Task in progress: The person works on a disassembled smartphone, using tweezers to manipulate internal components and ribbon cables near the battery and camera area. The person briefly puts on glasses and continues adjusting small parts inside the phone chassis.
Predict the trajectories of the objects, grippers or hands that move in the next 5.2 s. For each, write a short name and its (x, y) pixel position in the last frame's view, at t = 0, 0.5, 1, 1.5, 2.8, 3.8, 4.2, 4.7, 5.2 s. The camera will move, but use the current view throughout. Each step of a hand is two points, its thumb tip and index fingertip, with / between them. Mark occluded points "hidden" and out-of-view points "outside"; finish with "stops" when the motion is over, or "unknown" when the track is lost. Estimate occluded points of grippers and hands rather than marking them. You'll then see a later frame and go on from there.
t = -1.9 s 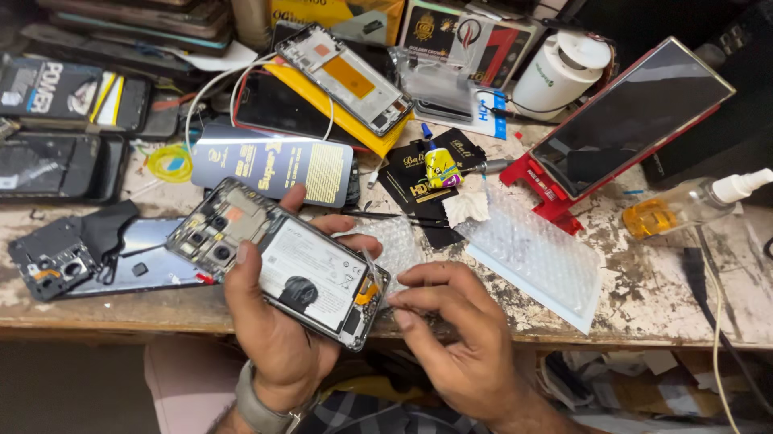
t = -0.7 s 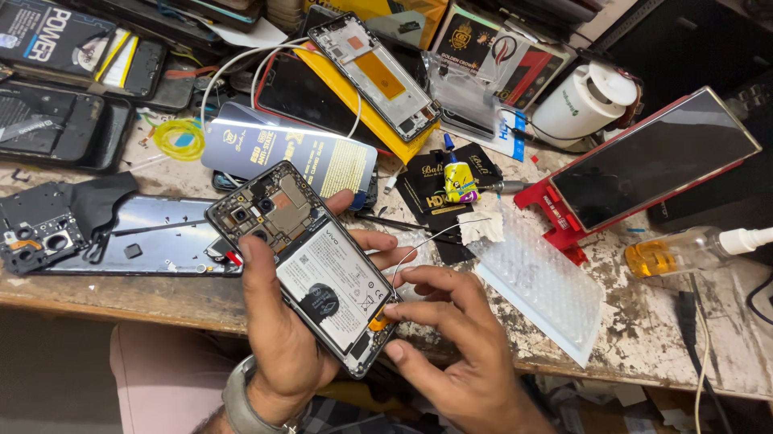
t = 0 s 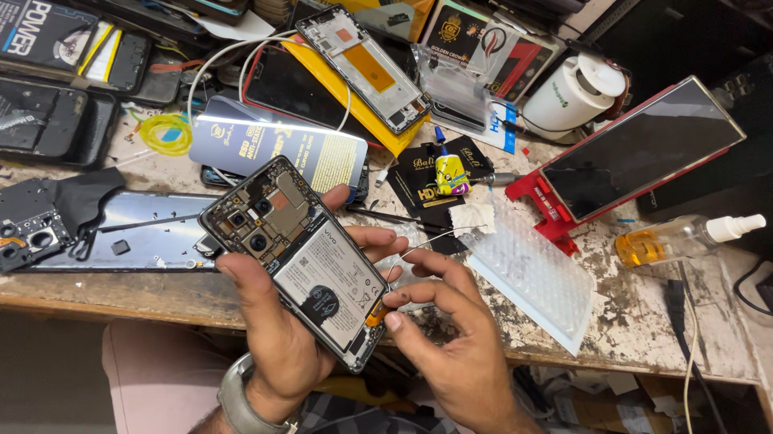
left hand: (214, 261)/(343, 189) (208, 272)/(343, 191) (219, 275)/(344, 190) (233, 277)/(344, 192) (208, 215)/(349, 197) (244, 208)/(353, 199) (247, 205)/(356, 203) (252, 204)/(366, 204) (255, 203)/(370, 205)
right hand: (393, 321)/(392, 304) (401, 309)/(409, 296) (498, 351)/(449, 344) (465, 378)/(432, 367) (382, 337)/(380, 308) (378, 316)/(366, 297) (384, 316)/(367, 297) (383, 326)/(376, 299) (383, 329)/(374, 299)

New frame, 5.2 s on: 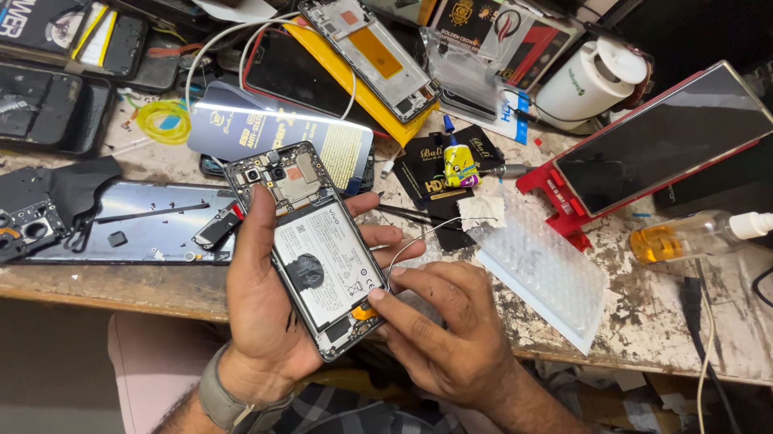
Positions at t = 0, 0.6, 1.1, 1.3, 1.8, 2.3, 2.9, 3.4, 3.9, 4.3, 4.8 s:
opened Vivo smartphone with exposed white battery: (308, 248) (320, 247) (325, 247) (322, 249) (318, 252) (312, 249) (316, 250) (318, 254) (326, 263) (330, 264) (333, 267)
black tweezers: (413, 215) (413, 215) (413, 215) (413, 215) (413, 215) (471, 190) (551, 156) (487, 152) (354, 198) (358, 199) (371, 208)
left hand: (251, 192)/(373, 197) (264, 186)/(382, 203) (266, 187)/(384, 203) (262, 186)/(386, 202) (251, 190)/(378, 199) (245, 190)/(375, 198) (250, 188)/(380, 202) (224, 202)/(386, 207) (242, 212)/(374, 211) (258, 209)/(387, 232) (257, 202)/(397, 244)
right hand: (384, 326)/(375, 297) (385, 340)/(383, 293) (390, 337)/(395, 288) (435, 300)/(441, 267) (446, 237)/(451, 211) (464, 216)/(468, 204) (522, 161)/(530, 145) (443, 162)/(434, 154) (343, 224)/(350, 195) (347, 227)/(351, 199) (347, 247)/(351, 227)

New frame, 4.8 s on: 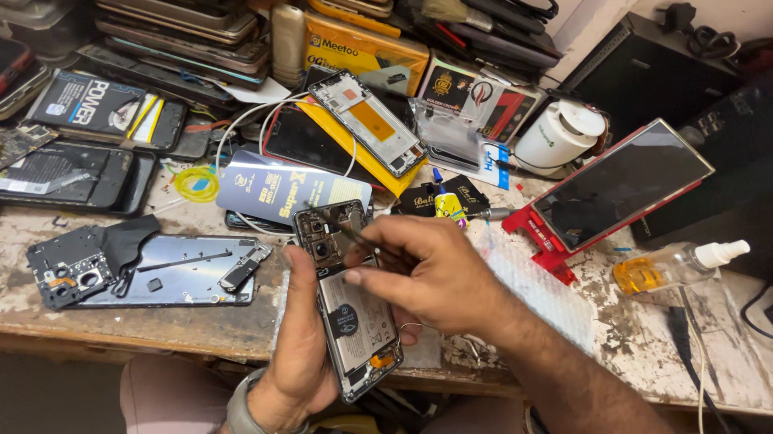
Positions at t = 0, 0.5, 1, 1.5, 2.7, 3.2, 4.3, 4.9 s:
opened Vivo smartphone with exposed white battery: (347, 300) (356, 308) (341, 292) (339, 294) (324, 284) (324, 285) (324, 271) (333, 258)
black tweezers: (377, 250) (332, 252) (523, 207) (589, 287) (473, 345) (467, 344) hidden hidden
left hand: (284, 247)/(400, 279) (298, 263)/(391, 276) (274, 245)/(389, 254) (270, 245)/(382, 252) (261, 248)/(374, 241) (262, 247)/(378, 244) (270, 254)/(377, 246) (283, 238)/(385, 247)
right hand: (358, 282)/(361, 265) (347, 287)/(344, 258) (518, 167)/(488, 186) (605, 285)/(545, 299) (437, 352)/(452, 337) (431, 353)/(446, 341) (594, 264)/(565, 281) (545, 12)/(542, 5)

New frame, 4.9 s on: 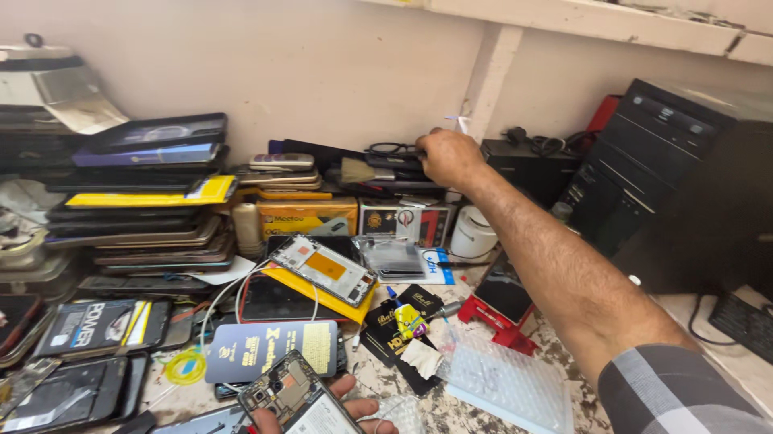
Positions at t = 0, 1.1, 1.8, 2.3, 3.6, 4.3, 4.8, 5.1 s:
opened Vivo smartphone with exposed white battery: (307, 412) (334, 430) outside outside outside outside outside outside
black tweezers: hidden (506, 374) (487, 362) (482, 360) outside hidden hidden hidden
black-framed eyeglasses: (396, 151) (477, 371) (478, 413) (451, 413) hidden hidden hidden hidden
left hand: (256, 409)/(353, 384) (309, 414)/(383, 377) outside/(399, 411) outside/(381, 405) outside/(396, 386) outside/(329, 381) outside/(304, 388) outside/(321, 381)
right hand: (421, 159)/(418, 154) (507, 393)/(505, 375) (483, 392)/(487, 393) (483, 388)/(478, 396) outside (524, 432)/(511, 422) outside (459, 432)/(449, 427)

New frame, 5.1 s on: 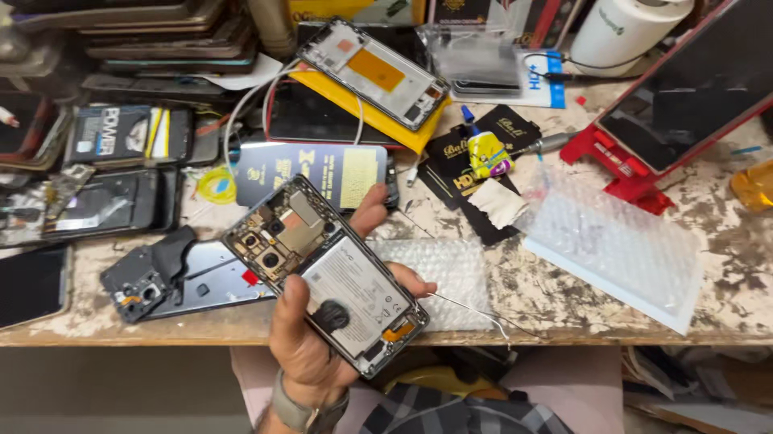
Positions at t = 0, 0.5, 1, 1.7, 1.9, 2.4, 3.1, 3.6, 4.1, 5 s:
opened Vivo smartphone with exposed white battery: (326, 274) (316, 265) (322, 267) (320, 260) (318, 257) (318, 258) (317, 255) (315, 255) (318, 256) (341, 255)
black tweezers: hidden hidden hidden (509, 332) (497, 330) (507, 315) (525, 332) (510, 333) (507, 286) (475, 305)
left hand: (291, 273)/(361, 189) (282, 269)/(366, 197) (269, 261)/(380, 197) (262, 234)/(362, 207) (267, 226)/(358, 203) (271, 225)/(353, 203) (277, 232)/(365, 207) (277, 229)/(363, 208) (277, 233)/(365, 208) (273, 216)/(379, 200)
right hand: (541, 274)/(526, 266) (548, 330)/(531, 323) (548, 306)/(525, 301) (485, 338)/(483, 313) (460, 336)/(461, 312) (489, 317)/(481, 309) (489, 328)/(490, 362) (472, 345)/(485, 377) (516, 259)/(505, 309) (420, 334)/(434, 272)

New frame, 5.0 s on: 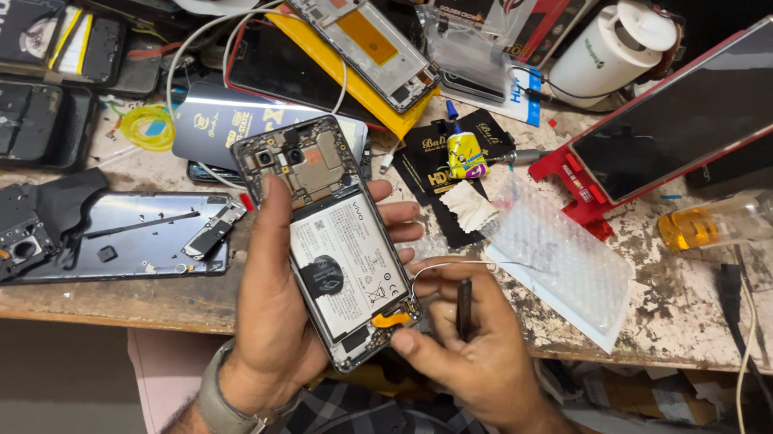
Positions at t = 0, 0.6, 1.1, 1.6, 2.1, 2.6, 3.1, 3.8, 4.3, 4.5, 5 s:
opened Vivo smartphone with exposed white battery: (329, 241) (382, 230) (372, 205) (358, 201) (361, 193) (357, 187) stops
black tweezers: (464, 311) (486, 277) (494, 266) (543, 290) (518, 303) (505, 303) stops
left hand: (261, 182)/(383, 185) (402, 286)/(384, 184) (402, 272)/(344, 159) (387, 252)/(333, 152) (387, 251)/(315, 150) (386, 248)/(320, 149) stops
right hand: (401, 337)/(422, 272) (428, 291)/(441, 255) (463, 270)/(462, 245) (561, 292)/(504, 283) (470, 294)/(482, 279) (454, 288)/(468, 279) (454, 286)/(463, 278) (461, 287)/(472, 277) (453, 287)/(464, 280) stops

